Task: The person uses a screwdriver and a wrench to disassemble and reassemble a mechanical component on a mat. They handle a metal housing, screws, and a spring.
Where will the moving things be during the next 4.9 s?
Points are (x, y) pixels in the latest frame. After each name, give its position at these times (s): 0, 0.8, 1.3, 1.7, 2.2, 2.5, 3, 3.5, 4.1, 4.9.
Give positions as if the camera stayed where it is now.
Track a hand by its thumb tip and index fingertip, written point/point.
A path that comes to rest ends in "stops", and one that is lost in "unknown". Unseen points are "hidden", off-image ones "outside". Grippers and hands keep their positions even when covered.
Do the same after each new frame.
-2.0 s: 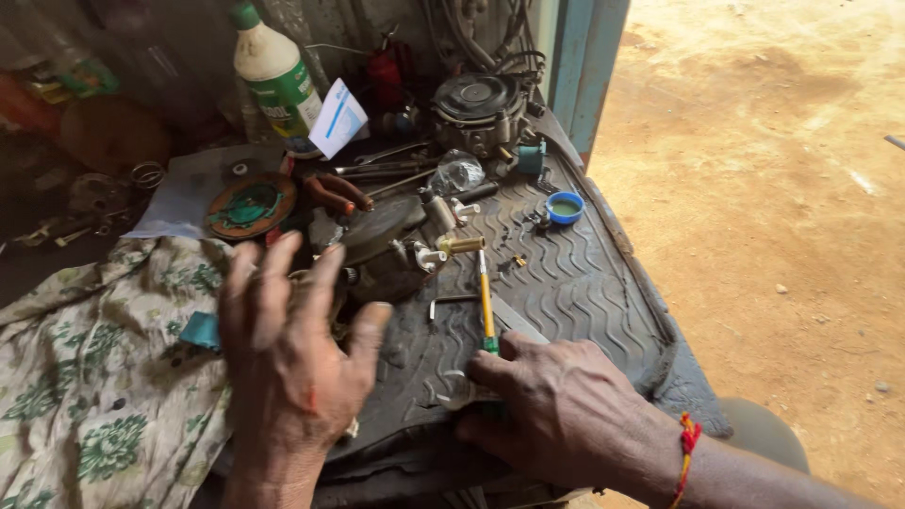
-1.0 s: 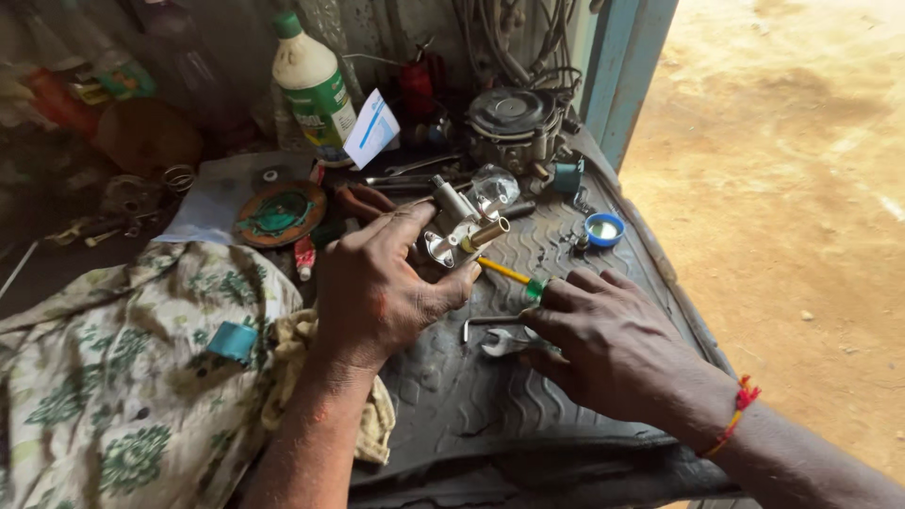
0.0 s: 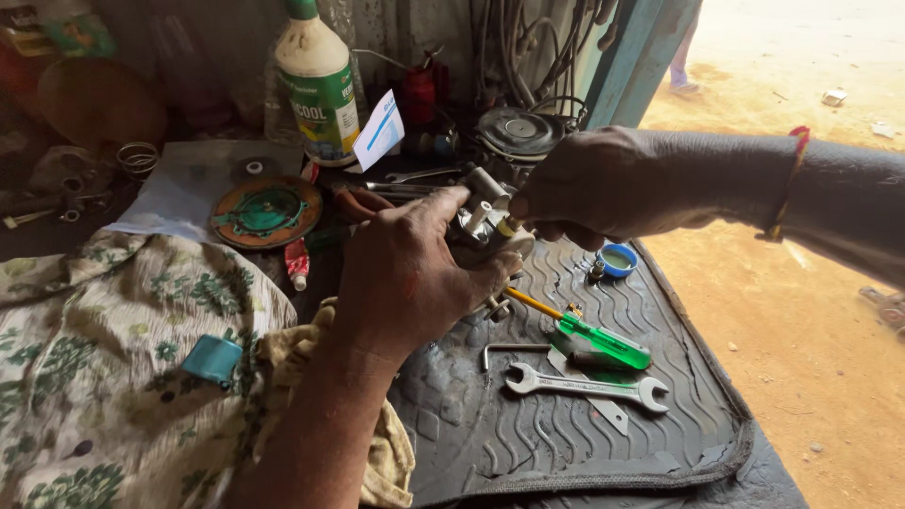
brass tube fitting: (511, 223) (527, 236) (526, 231) (521, 226) (520, 231) (522, 233) (518, 231) (513, 231) (517, 226) (509, 235)
left hand: (518, 257)/(478, 206) (527, 267)/(481, 211) (522, 269)/(474, 201) (522, 266)/(469, 197) (524, 263)/(468, 194) (521, 264)/(473, 200) (518, 265)/(462, 195) stops
right hand: (510, 203)/(549, 234) (539, 206)/(568, 232) (528, 237)/(527, 213) (527, 228)/(527, 207) (526, 226)/(526, 222) (528, 225)/(535, 221) (542, 212)/(543, 199) (526, 240)/(532, 221) (531, 224)/(527, 207) (518, 231)/(561, 210)

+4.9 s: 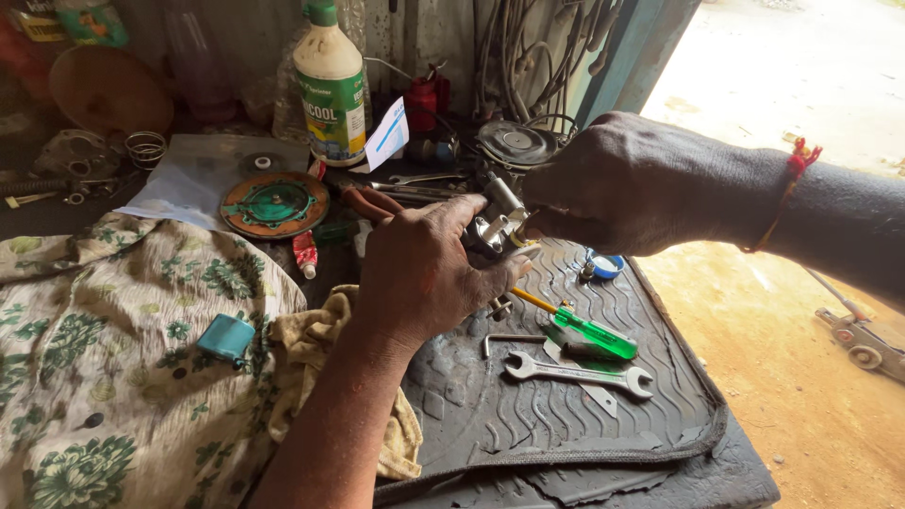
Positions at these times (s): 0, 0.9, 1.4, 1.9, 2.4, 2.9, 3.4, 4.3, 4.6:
silver open-ended wrench: (578, 373) (578, 373) (578, 373) (578, 373) (578, 373) (578, 373) (578, 373) (557, 369) (576, 407)
brass tube fitting: (520, 230) (525, 225) (522, 230) (523, 221) (525, 237) (524, 240) (521, 241) (514, 217) (507, 213)
left hand: (529, 262)/(477, 196) (528, 257)/(478, 192) (525, 259)/(474, 204) (525, 257)/(477, 201) (529, 264)/(479, 195) (528, 274)/(476, 201) (518, 272)/(483, 211) (512, 263)/(478, 215) (509, 257)/(471, 206)
right hand: (527, 227)/(564, 212) (531, 231)/(538, 215) (526, 226)/(560, 216) (526, 226)/(533, 199) (525, 222)/(544, 233) (537, 240)/(560, 229) (529, 240)/(557, 224) (574, 381)/(555, 369) (577, 420)/(574, 393)

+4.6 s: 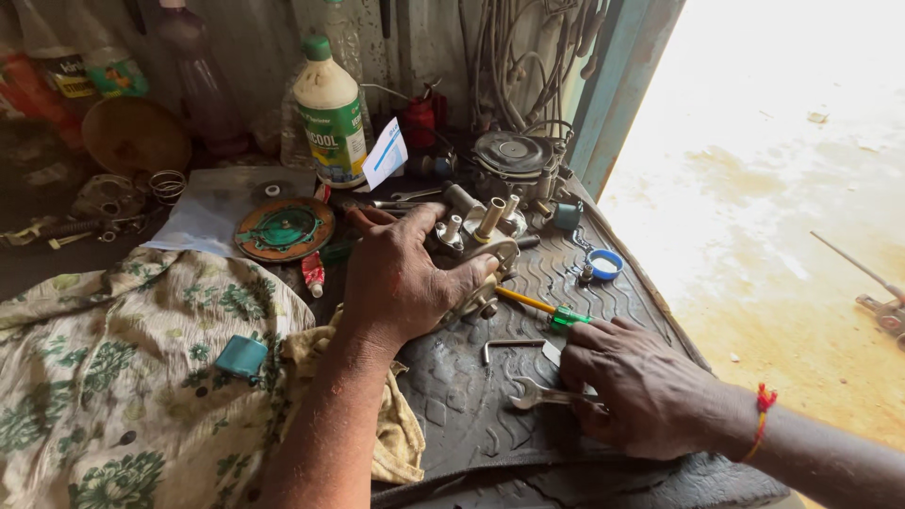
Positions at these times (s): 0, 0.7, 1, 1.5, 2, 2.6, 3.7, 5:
silver open-ended wrench: (573, 399) (559, 268) (549, 251) (566, 292) (556, 219) (554, 226) (480, 327) (560, 249)
brass tube fitting: (489, 218) (495, 230) (498, 233) (484, 221) (489, 220) (492, 220) (513, 237) (505, 249)
left hand: (494, 259)/(456, 215) (490, 271)/(462, 221) (493, 279)/(460, 221) (488, 262)/(457, 224) (494, 262)/(453, 217) (494, 264)/(452, 214) (513, 270)/(467, 234) (491, 298)/(463, 227)
right hand: (578, 412)/(574, 387) (557, 257)/(542, 255) (550, 246)/(539, 243) (569, 258)/(556, 251) (583, 208)/(595, 187) (575, 206)/(574, 192) (468, 374)/(442, 383) (579, 232)/(576, 241)

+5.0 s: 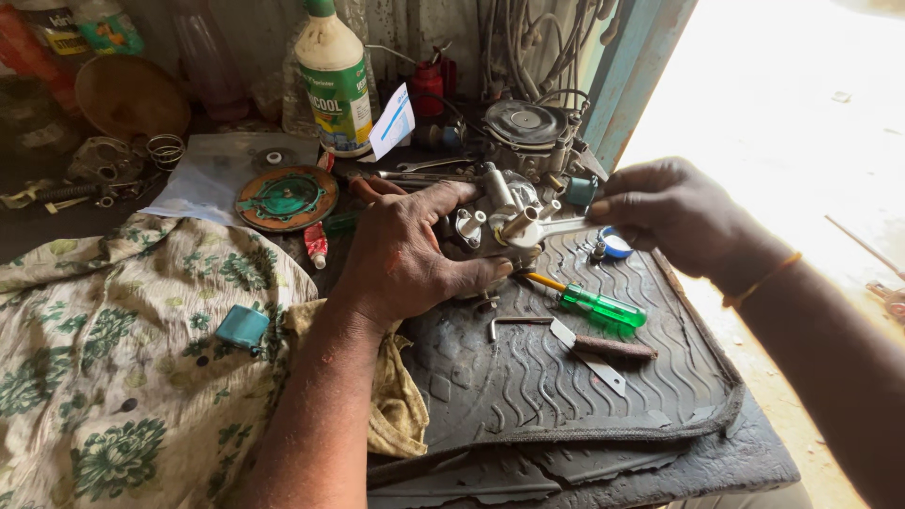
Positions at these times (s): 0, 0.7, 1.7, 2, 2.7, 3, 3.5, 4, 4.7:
silver open-ended wrench: (580, 223) (521, 304) (587, 243) (578, 234) (457, 357) (567, 328) (589, 260) (571, 235) (525, 337)
brass tube fitting: (519, 223) (527, 215) (518, 229) (517, 233) (533, 219) (525, 226) (522, 225) (511, 207) (520, 212)
left hand: (505, 274)/(476, 198) (522, 254)/(482, 188) (508, 281)/(481, 195) (509, 283)/(480, 196) (521, 262)/(483, 188) (523, 271)/(481, 181) (515, 274)/(481, 188) (514, 253)/(476, 183) (520, 260)/(479, 184)
right hand: (599, 207)/(595, 217) (541, 324)/(512, 346) (606, 235)/(600, 254) (588, 220)/(584, 233) (453, 402)/(422, 409) (594, 334)/(570, 346) (610, 251)/(593, 265) (584, 228)/(560, 220) (550, 361)/(522, 374)

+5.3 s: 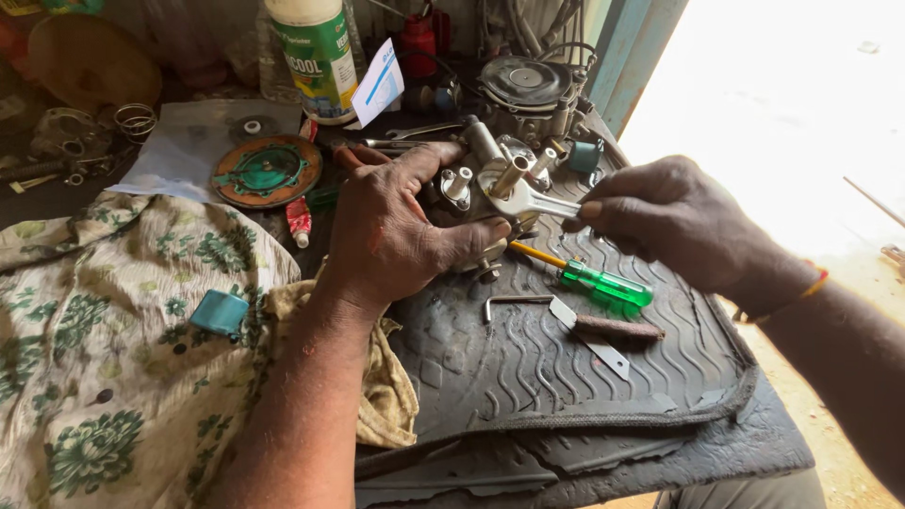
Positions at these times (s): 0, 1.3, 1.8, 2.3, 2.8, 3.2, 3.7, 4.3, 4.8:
silver open-ended wrench: (571, 211) (590, 226) (589, 226) (586, 229) (526, 263) (584, 248) (587, 226) (523, 304) (587, 235)
metal housing: (477, 198) (490, 189) (495, 190) (497, 189) (493, 189) (489, 188) (499, 191) (492, 178) (498, 188)
brass tube fitting: (509, 177) (535, 168) (538, 170) (541, 171) (534, 168) (528, 167) (536, 170) (526, 155) (540, 173)
left hand: (511, 232)/(471, 146) (526, 217)/(476, 158) (528, 224)/(483, 155) (533, 221)/(483, 149) (530, 212)/(468, 145) (529, 204)/(470, 147) (533, 224)/(481, 152) (536, 206)/(473, 145) (540, 221)/(486, 154)
right hand: (592, 209)/(577, 224) (611, 229)/(591, 247) (595, 221)/(583, 246) (600, 231)/(583, 248) (528, 271)/(496, 273) (593, 245)/(573, 278) (589, 221)/(569, 251) (538, 306)/(496, 293) (602, 233)/(582, 256)

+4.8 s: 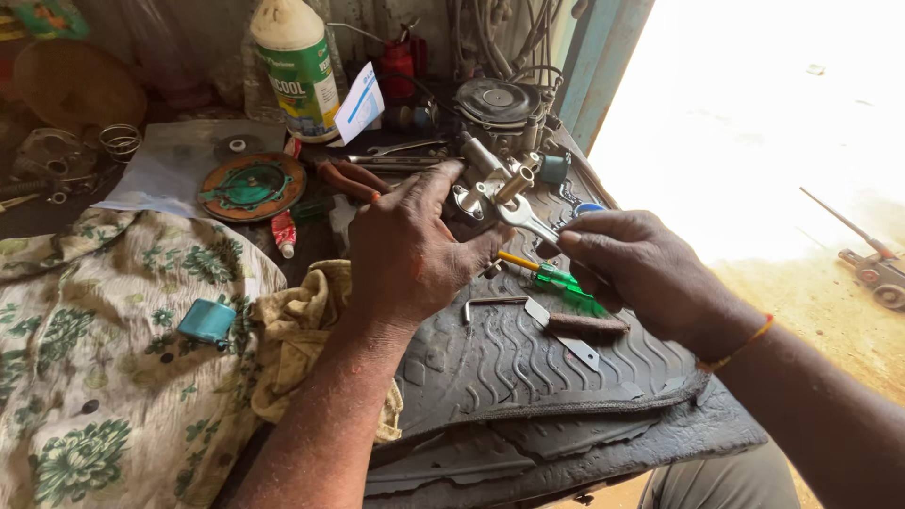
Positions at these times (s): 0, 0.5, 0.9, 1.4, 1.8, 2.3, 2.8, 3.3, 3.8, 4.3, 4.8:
silver open-ended wrench: (557, 240) (550, 241) (489, 317) (560, 237) (547, 242) (527, 287) (561, 244) (513, 277) (558, 251) (527, 276) (551, 252)
brass tube fitting: (513, 185) (520, 182) (521, 179) (517, 179) (515, 182) (515, 178) (522, 191) (524, 187) (521, 188) (533, 190) (509, 180)
right hand: (570, 238)/(554, 260) (558, 242)/(546, 260) (502, 310)/(473, 314) (562, 231)/(549, 258) (549, 235)/(540, 260) (547, 293)/(524, 300) (570, 238)/(557, 258) (515, 308)/(495, 294) (572, 251)/(562, 274) (521, 298)/(510, 284) (563, 250)/(553, 269)

